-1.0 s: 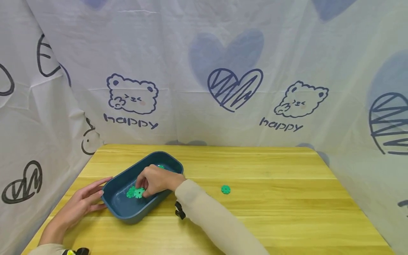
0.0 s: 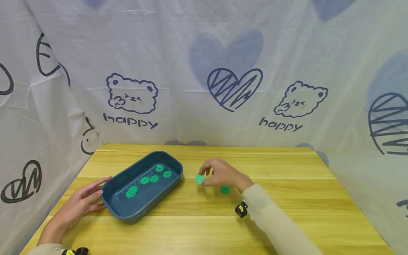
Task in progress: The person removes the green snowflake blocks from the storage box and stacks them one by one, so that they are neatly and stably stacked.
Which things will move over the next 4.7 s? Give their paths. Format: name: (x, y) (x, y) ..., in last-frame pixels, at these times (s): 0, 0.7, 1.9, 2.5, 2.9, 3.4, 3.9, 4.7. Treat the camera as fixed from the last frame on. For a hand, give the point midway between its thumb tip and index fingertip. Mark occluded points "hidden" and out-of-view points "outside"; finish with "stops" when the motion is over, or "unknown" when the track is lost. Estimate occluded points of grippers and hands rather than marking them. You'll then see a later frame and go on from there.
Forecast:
green snowflake block: (200, 179) (224, 187) stops
right hand: (199, 177) (221, 184) (223, 185) stops

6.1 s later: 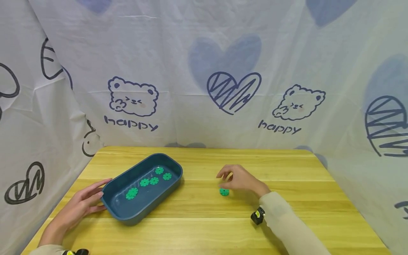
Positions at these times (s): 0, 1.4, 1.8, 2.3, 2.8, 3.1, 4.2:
green snowflake block: (167, 176) (167, 176) (164, 178) (160, 180) (160, 183) stops
right hand: (215, 180) (163, 174) (163, 175) (163, 174) (162, 177) (161, 179) (159, 179)

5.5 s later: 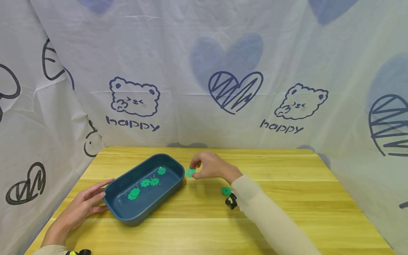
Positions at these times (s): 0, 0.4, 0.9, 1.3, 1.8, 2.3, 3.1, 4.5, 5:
green snowflake block: (191, 173) (208, 175) (220, 183) (224, 187) (225, 188) stops
right hand: (191, 171) (207, 174) (219, 181) (221, 185) (223, 186) (224, 187) (224, 188) (223, 187) (206, 175)

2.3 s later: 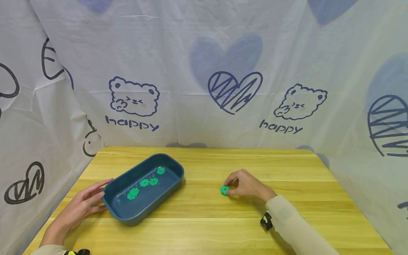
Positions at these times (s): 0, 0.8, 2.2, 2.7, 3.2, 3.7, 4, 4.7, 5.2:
right hand: (223, 187) (223, 188) (222, 187) (205, 175) (173, 173) (161, 177) (156, 178) stops

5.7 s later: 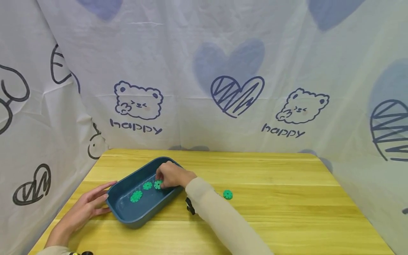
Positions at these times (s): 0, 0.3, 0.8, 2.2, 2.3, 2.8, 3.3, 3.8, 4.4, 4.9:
green snowflake block: (158, 185) (161, 182) (176, 177) (227, 189) (228, 190) (227, 192) stops
right hand: (160, 180) (163, 179) (177, 175) (225, 187) (225, 188) (225, 190) stops

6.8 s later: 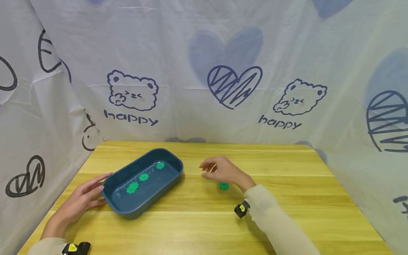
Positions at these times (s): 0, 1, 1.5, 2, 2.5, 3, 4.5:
green snowflake block: (134, 186) (134, 186) (134, 187) (135, 190) (136, 191) (139, 191) (175, 179)
right hand: (199, 170) (142, 182) (136, 186) (137, 186) (136, 188) (140, 188) (175, 178)

